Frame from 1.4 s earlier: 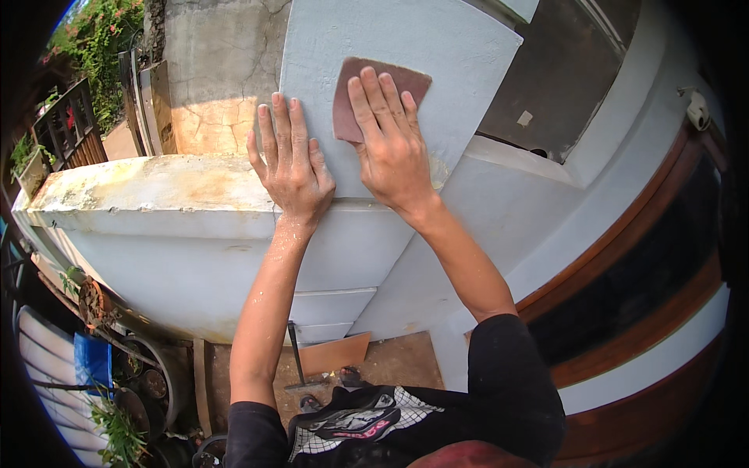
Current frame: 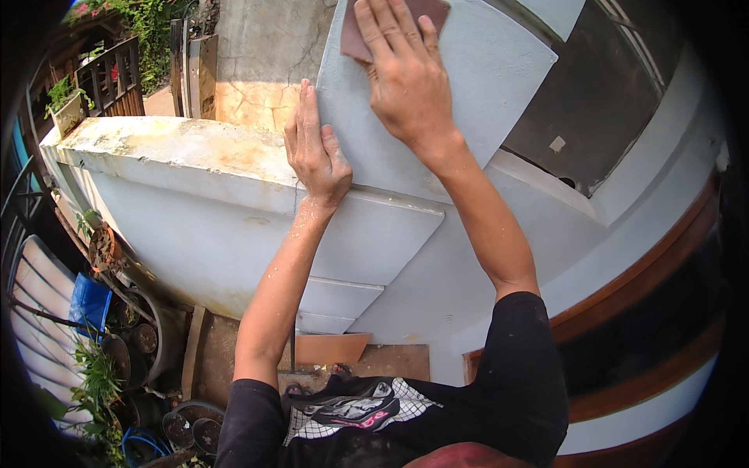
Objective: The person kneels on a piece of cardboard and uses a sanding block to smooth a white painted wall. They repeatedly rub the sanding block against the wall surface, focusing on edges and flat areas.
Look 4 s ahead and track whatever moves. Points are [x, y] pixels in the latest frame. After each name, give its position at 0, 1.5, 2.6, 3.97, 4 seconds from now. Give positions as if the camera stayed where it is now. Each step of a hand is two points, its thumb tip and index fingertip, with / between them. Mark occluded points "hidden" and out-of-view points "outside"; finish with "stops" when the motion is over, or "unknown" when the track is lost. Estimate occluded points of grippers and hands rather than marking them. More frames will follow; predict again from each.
reddish-brown sandpaper: [392, 23] [359, 112] [405, 181] [405, 274] [405, 273]
left hand: [324, 128]/[312, 89] [303, 170]/[306, 140] [328, 165]/[292, 140] [410, 280]/[399, 259] [410, 280]/[401, 260]
right hand: [374, 53]/[359, 6] [357, 140]/[332, 97] [373, 193]/[403, 163] [407, 291]/[422, 250] [408, 291]/[419, 253]

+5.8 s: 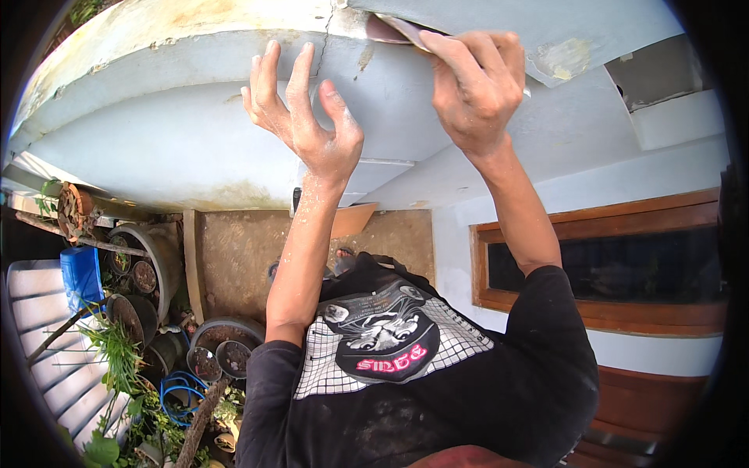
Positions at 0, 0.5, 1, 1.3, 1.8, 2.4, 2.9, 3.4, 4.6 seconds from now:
reddish-brown sandpaper: [401, 32] [338, 16] [424, 32] [330, 19] [405, 33] [492, 60] [506, 74] [520, 93] [486, 72]
left hand: [323, 89]/[311, 48] [326, 111]/[319, 73] [335, 108]/[328, 70] [298, 22]/outside [279, 39]/outside [287, 30]/[288, 1] [266, 30]/[276, 0] [325, 24]/outside [367, 9]/outside
right hand: [435, 44]/[415, 35] [394, 32]/[372, 25] [465, 56]/[450, 46] [377, 29]/[360, 17] [449, 49]/[427, 44] [514, 79]/[503, 70] [520, 90]/[513, 85] [531, 94]/[534, 94] [489, 85]/[491, 95]

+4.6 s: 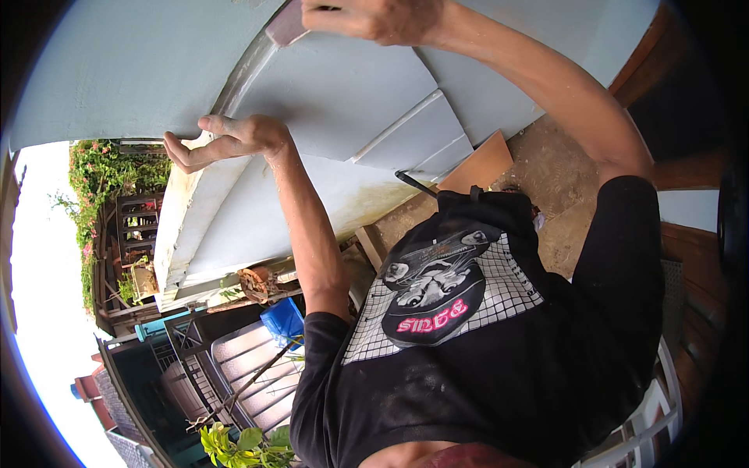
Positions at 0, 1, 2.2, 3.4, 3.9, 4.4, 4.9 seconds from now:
reddish-brown sandpaper: [288, 23] [255, 57] outside [293, 2] [290, 2] [267, 33] [297, 5]
left hand: [200, 119]/[166, 134] [173, 139]/[146, 128] [191, 114]/[158, 101] [199, 6]/outside outside outside outside
right hand: [312, 18]/[325, 18] [254, 58]/[279, 44] outside outside outside [268, 33]/[284, 35] outside

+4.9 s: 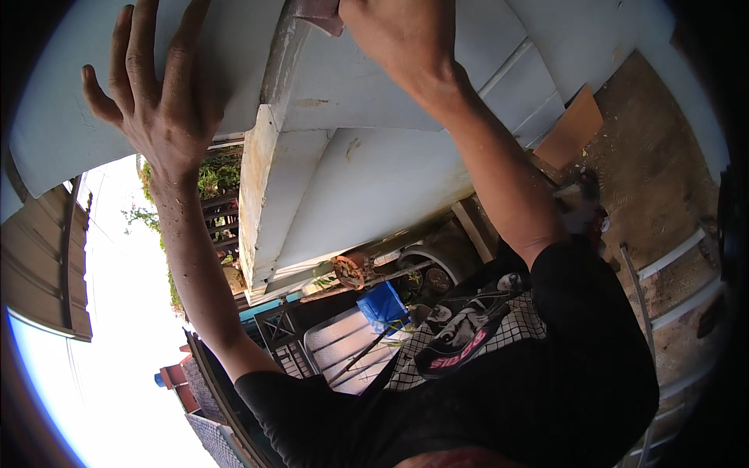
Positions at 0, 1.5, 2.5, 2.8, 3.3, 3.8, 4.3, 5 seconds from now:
reddish-brown sandpaper: [320, 14] [323, 17] [306, 41] [327, 18] [312, 22] [318, 65] outside outside
left hand: [195, 40]/[199, 1] outside outside outside outside outside outside outside
right hand: outside [337, 12]/[348, 12] [297, 55]/[315, 55] [308, 36]/[328, 37] [319, 1]/[351, 16] [301, 50]/[343, 63] outside outside

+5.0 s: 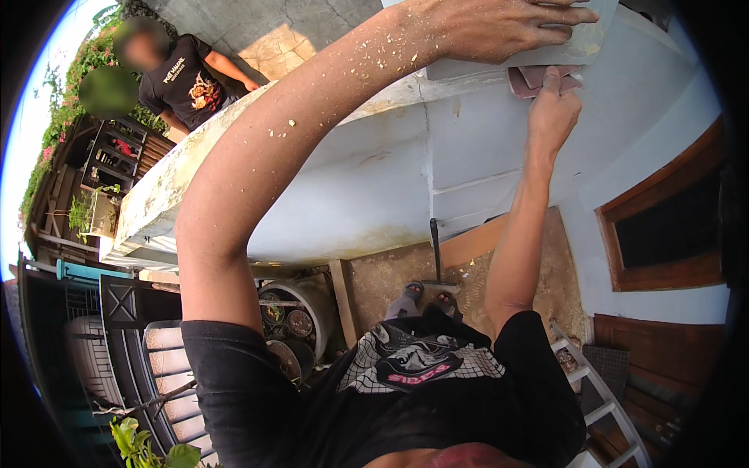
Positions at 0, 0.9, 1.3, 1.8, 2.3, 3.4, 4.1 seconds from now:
reddish-brown sandpaper: [541, 81] [489, 77] [470, 83] [469, 83] [555, 76] [571, 93] [515, 88]
left hand: [534, 40]/[552, 28] [494, 7]/[525, 8] outside/[549, 9] [484, 2]/[529, 9] [515, 6]/[548, 15] [583, 43]/[597, 48] outside
right hand: [536, 71]/[524, 92] [477, 73]/[470, 110] [479, 73]/[471, 112] [494, 75]/[485, 109] [557, 64]/[539, 89] [583, 86]/[562, 100] [521, 83]/[511, 119]

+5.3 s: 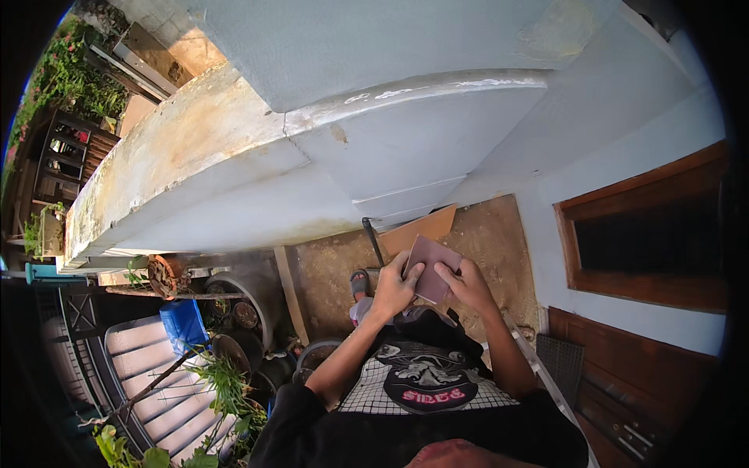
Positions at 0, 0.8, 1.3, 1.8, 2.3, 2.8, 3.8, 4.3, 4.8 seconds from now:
reddish-brown sandpaper: [431, 268] [392, 270] [444, 250] [472, 196] [543, 140] [473, 82] [510, 93] [450, 95] [378, 100]
left hand: [422, 266]/[420, 255] [382, 262]/[384, 248] [433, 250]/[427, 248] [451, 207]/[449, 195] [518, 201]/[523, 149] [393, 159]/[401, 135] [423, 163]/[433, 138] [426, 162]/[437, 135] [416, 160]/[424, 133]
right hand: [437, 265]/[438, 270] [397, 267]/[407, 265] [450, 244]/[460, 236] [463, 211]/[477, 188] [525, 152]/[542, 128] [493, 87]/[480, 84] [529, 99]/[517, 89] [463, 104]/[453, 93] [427, 113]/[413, 105]

